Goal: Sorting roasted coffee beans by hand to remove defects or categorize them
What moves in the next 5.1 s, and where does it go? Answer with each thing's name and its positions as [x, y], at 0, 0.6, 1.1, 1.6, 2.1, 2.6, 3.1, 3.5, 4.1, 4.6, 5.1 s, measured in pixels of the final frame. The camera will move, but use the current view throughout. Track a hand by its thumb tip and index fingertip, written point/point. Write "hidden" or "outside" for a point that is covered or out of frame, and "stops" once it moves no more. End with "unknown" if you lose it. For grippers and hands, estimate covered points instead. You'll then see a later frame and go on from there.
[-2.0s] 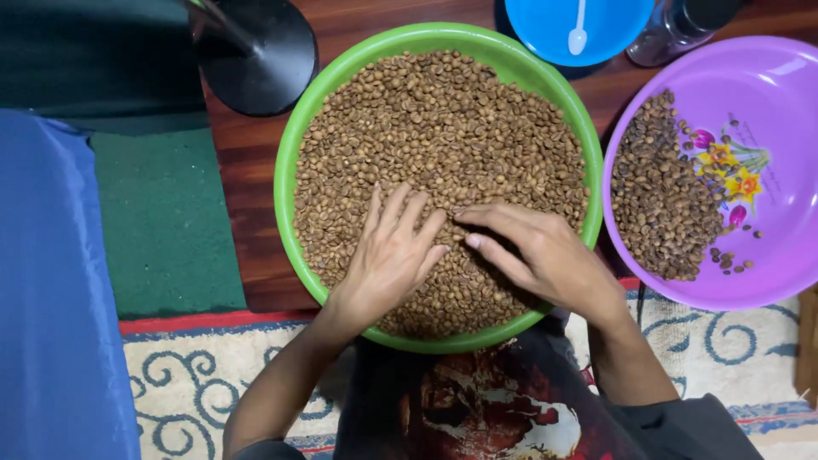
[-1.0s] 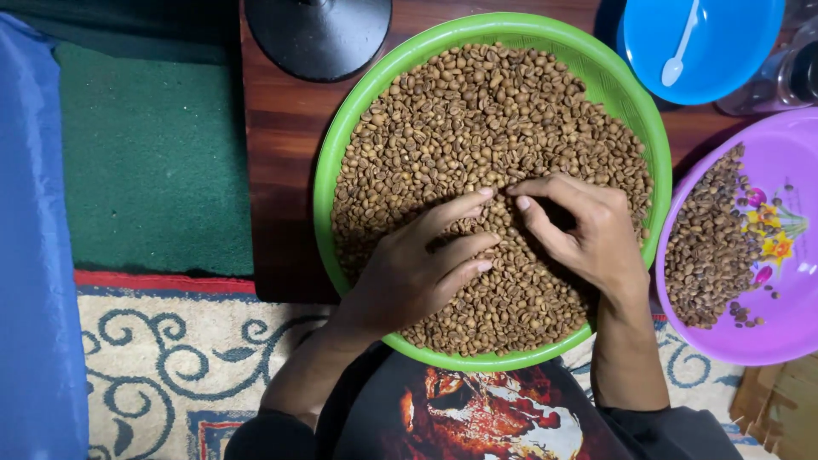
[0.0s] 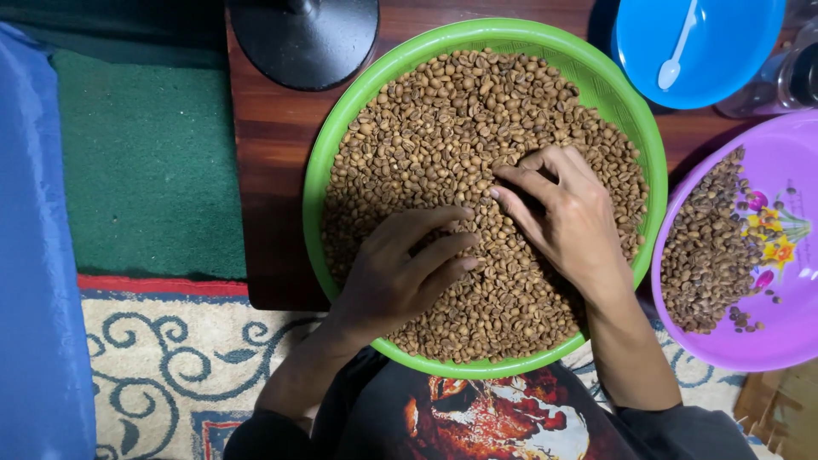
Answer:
small bunch of dark coffee beans: hidden hidden hidden hidden hidden hidden hidden [501, 196] [520, 197] stops
left hand: [475, 259]/[478, 241] [470, 258]/[476, 239] [470, 254]/[475, 234] [468, 248]/[471, 231] [467, 248]/[469, 228] [467, 247]/[471, 223] [468, 247]/[470, 224] [467, 247]/[470, 225] [484, 205]/[482, 200] [466, 204]/[481, 197] [477, 204]/[477, 198]
right hand: [496, 188]/[499, 175] [506, 189]/[516, 184] [504, 184]/[499, 175] [494, 192]/[489, 175] [490, 212]/[478, 199] [486, 211]/[482, 202] [493, 213]/[494, 201] [504, 207]/[501, 196] [521, 207]/[522, 192] stops

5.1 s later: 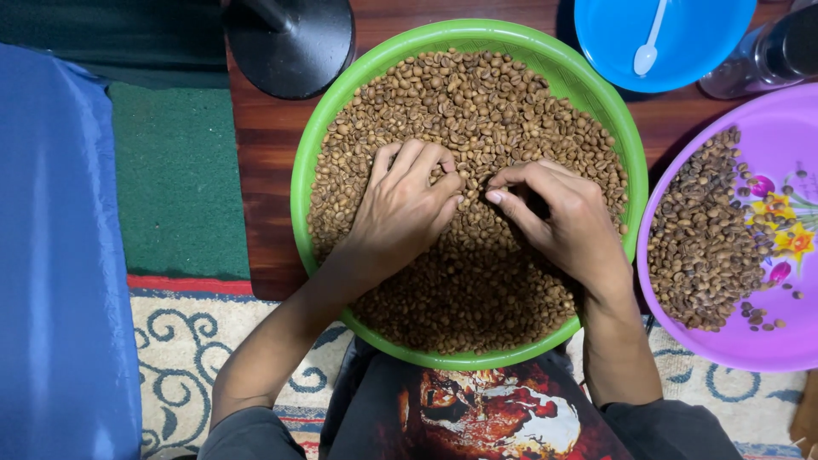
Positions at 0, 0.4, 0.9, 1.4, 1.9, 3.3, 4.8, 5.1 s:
small bunch of dark coffee beans: [487, 189] [486, 188] [489, 191] [680, 265] hidden hidden hidden hidden
left hand: [453, 195]/[452, 190] [461, 194]/[455, 192] [458, 205]/[455, 199] [610, 262]/[605, 256] [713, 282]/[711, 264] [672, 289]/[694, 264] [671, 278]/[682, 258] [678, 289]/[690, 262]
right hand: [491, 195]/[492, 184] [491, 192]/[493, 183] [497, 198]/[499, 187] [683, 271]/[688, 269] [732, 299]/[761, 291] [760, 295]/[761, 275] [728, 295]/[713, 277] [705, 305]/[684, 287]

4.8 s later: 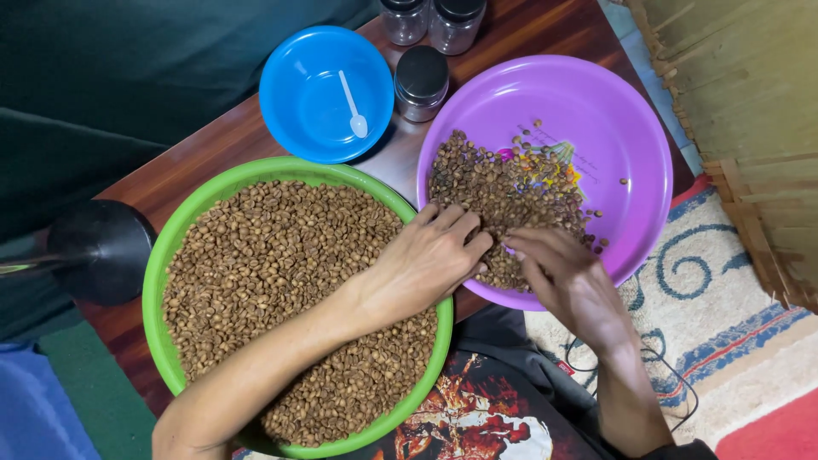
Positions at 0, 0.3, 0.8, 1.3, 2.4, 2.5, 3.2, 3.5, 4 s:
left hand: [479, 267]/[479, 246] [484, 274]/[482, 247] [487, 295]/[483, 266] [340, 316]/[316, 282] [257, 320]/[253, 301] [264, 323]/[257, 304] [273, 330]/[262, 312] [263, 333]/[259, 314] [275, 355]/[278, 345]
right hand: [518, 259]/[504, 249] [506, 277]/[486, 271] [528, 272]/[502, 265] [394, 317]/[381, 301] [293, 287]/[284, 283] [287, 292]/[288, 286] [314, 332]/[313, 320] [321, 335]/[319, 318] [307, 319]/[305, 307]

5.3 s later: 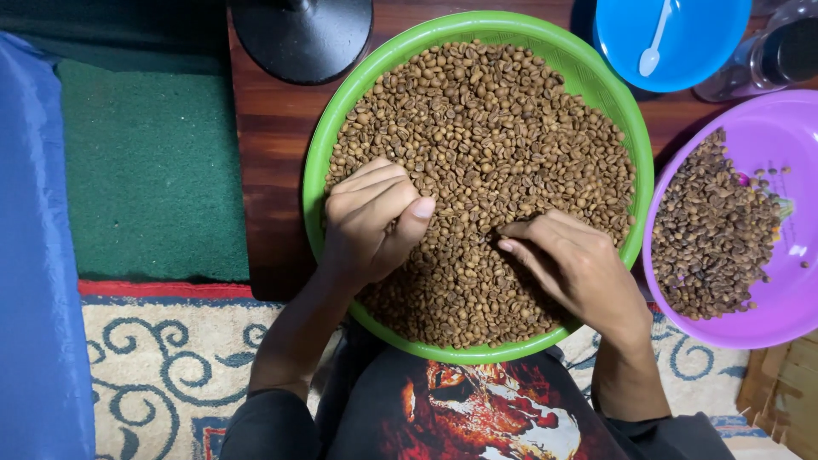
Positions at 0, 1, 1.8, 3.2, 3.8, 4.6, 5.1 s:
left hand: [425, 197]/[396, 227] [530, 258]/[502, 251] [694, 288]/[713, 259] [513, 235]/[508, 209] [516, 232]/[512, 206] [524, 237]/[516, 220] [522, 222]/[519, 202]
right hand: [505, 253]/[504, 239] [617, 262]/[614, 246] [782, 301]/[792, 282] [564, 235]/[560, 216] [561, 224]/[556, 210] [517, 280]/[510, 264] [547, 258]/[538, 236]

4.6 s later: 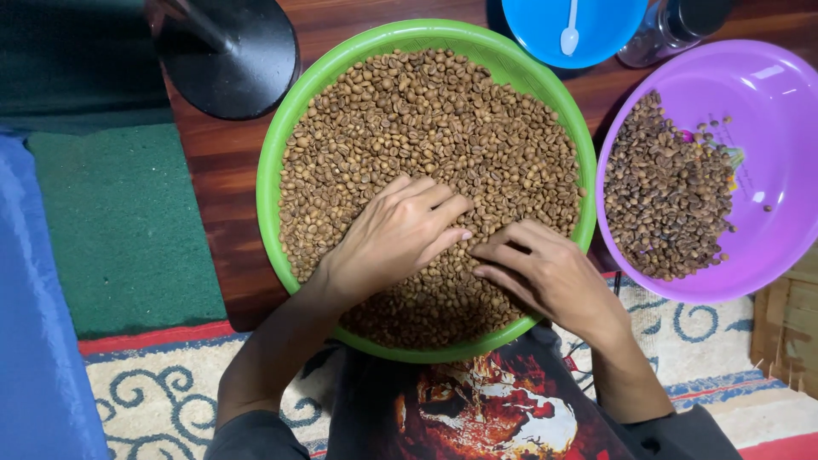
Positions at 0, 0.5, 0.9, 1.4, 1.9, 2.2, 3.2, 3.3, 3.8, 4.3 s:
left hand: [473, 228]/[467, 212] [464, 214]/[462, 196] [450, 320]/[444, 299] [446, 350]/[449, 331] [439, 365]/[433, 364] [428, 331]/[437, 312] [409, 340]/[410, 334] [407, 340]/[408, 334] [401, 341]/[405, 332] [401, 331]/[401, 324]
right hand: [478, 270]/[470, 256] [498, 245]/[488, 225] [514, 333]/[485, 311] [489, 341]/[456, 319] [485, 374]/[465, 355] [495, 324]/[456, 299] [475, 331]/[447, 319] [471, 332]/[447, 320] [468, 328]/[440, 320] [443, 343]/[437, 320]

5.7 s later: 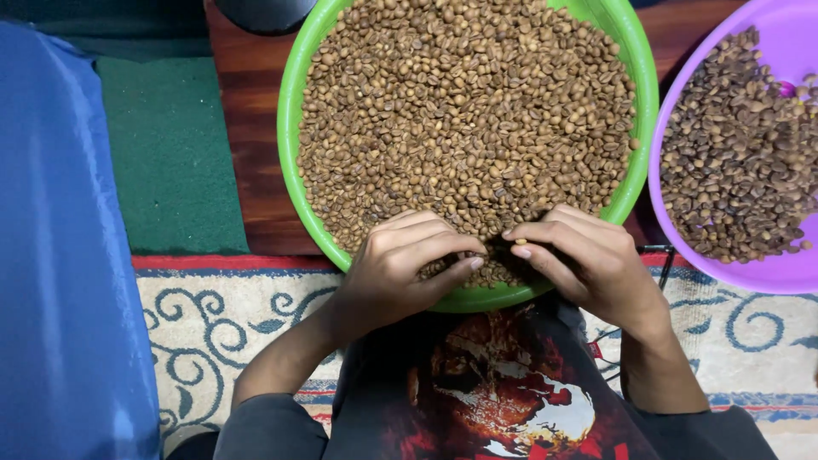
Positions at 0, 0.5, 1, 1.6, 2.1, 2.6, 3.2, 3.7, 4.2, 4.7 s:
pale coffee bean: [520, 241] [676, 220] hidden hidden hidden hidden hidden hidden hidden hidden
left hand: [481, 264]/[483, 252] [627, 233]/[622, 221] [705, 194]/[776, 163] [574, 180]/[568, 153] [509, 182]/[498, 184] [493, 185]/[502, 177] [490, 181]/[500, 174] [477, 175]/[501, 162] stops
right hand: [518, 253]/[514, 238] [675, 229]/[666, 217] [769, 227]/[807, 195] [588, 237]/[580, 213] [554, 218]/[550, 195] [537, 216]/[532, 192] [545, 207]/[550, 196] [527, 207]/[530, 190] [531, 210]/[527, 184] [543, 197]/[541, 182]

